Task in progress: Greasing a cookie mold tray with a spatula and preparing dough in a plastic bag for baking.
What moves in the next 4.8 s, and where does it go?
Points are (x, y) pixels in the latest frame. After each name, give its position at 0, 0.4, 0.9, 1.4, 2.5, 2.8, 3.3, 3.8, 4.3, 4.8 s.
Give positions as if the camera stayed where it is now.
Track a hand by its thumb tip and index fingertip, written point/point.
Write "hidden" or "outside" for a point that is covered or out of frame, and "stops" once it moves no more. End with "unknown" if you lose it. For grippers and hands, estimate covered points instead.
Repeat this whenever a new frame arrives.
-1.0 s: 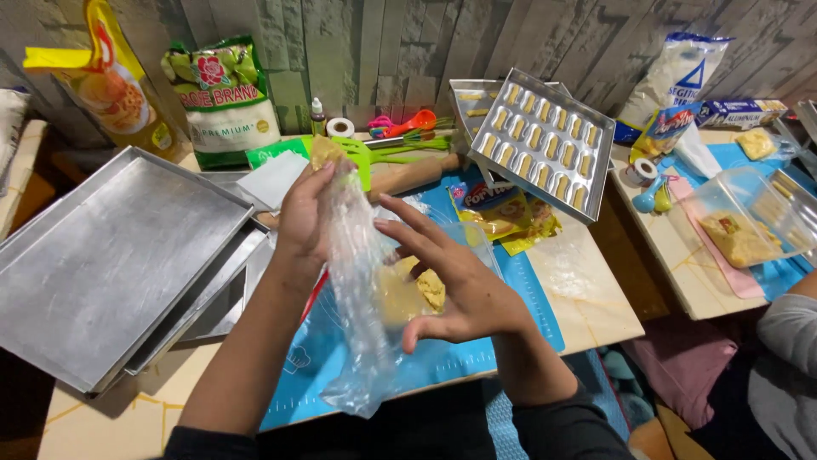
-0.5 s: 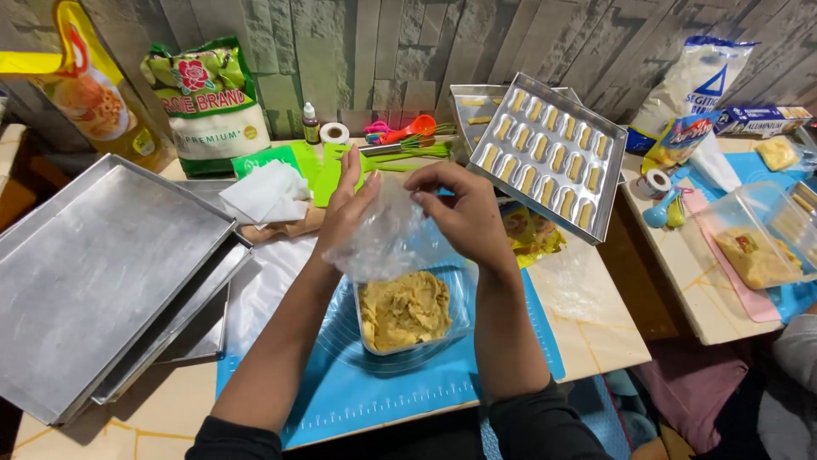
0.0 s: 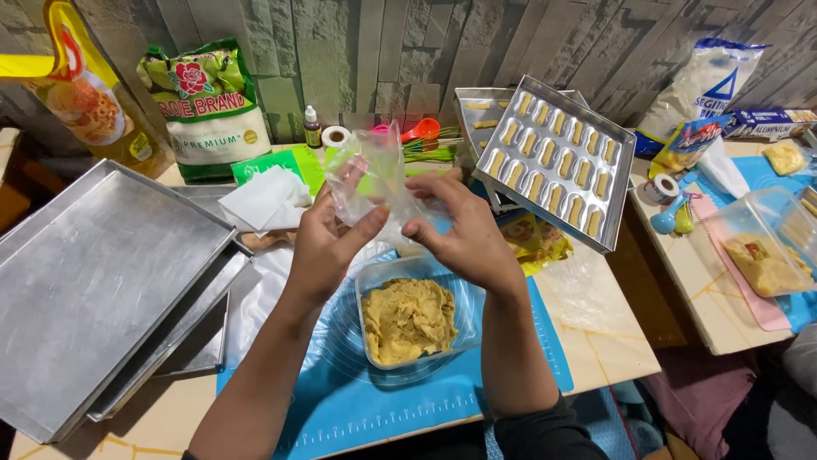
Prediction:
clear plastic piping bag: (373, 189) (388, 204) (417, 221) (440, 215) (385, 184) (363, 210) (376, 218) (369, 214) (367, 207) (388, 211)
clear plastic container of dough: (419, 314) (419, 314) (419, 314) (432, 310) (393, 335) stops
left hand: (387, 217)/(368, 166) (377, 216)/(377, 176) (377, 229)/(381, 196) (388, 257)/(394, 257) (340, 188)/(354, 188) (330, 192)/(329, 195) (361, 237)/(369, 212) (335, 199)/(343, 192) (335, 191)/(340, 180) (354, 196)/(359, 213)
right hand: (394, 224)/(407, 179) (408, 214)/(407, 196) (460, 191)/(449, 192) (500, 180)/(485, 178) (437, 157)/(427, 156) (402, 183)/(385, 184) (409, 180)/(402, 178) (413, 195)/(395, 196) (401, 197)/(392, 190) (420, 177)/(411, 167)

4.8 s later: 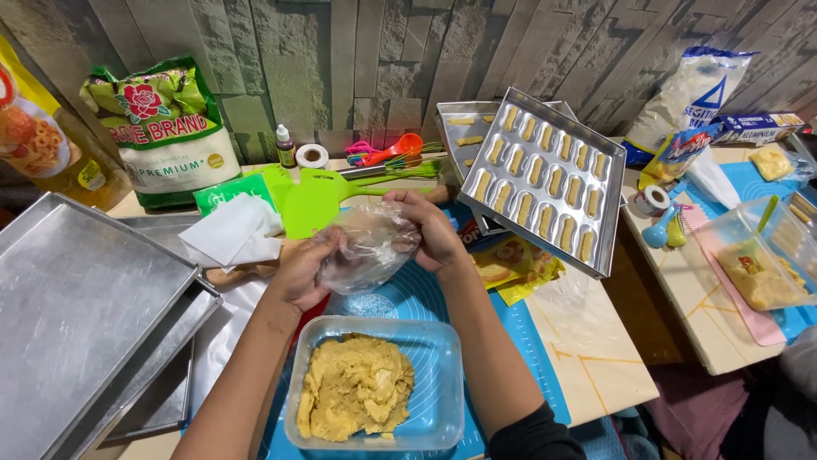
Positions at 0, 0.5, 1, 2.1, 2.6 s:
clear plastic piping bag: (368, 245) (357, 257) (368, 252) (367, 260) (364, 264)
left hand: (330, 230)/(336, 249) (328, 228)/(331, 242) (335, 232)/(347, 236) (338, 236)/(353, 243) (340, 230)/(345, 253)
right hand: (400, 209)/(390, 197) (384, 229)/(378, 225) (393, 216)/(390, 214) (388, 214)/(384, 224) (380, 217)/(378, 226)

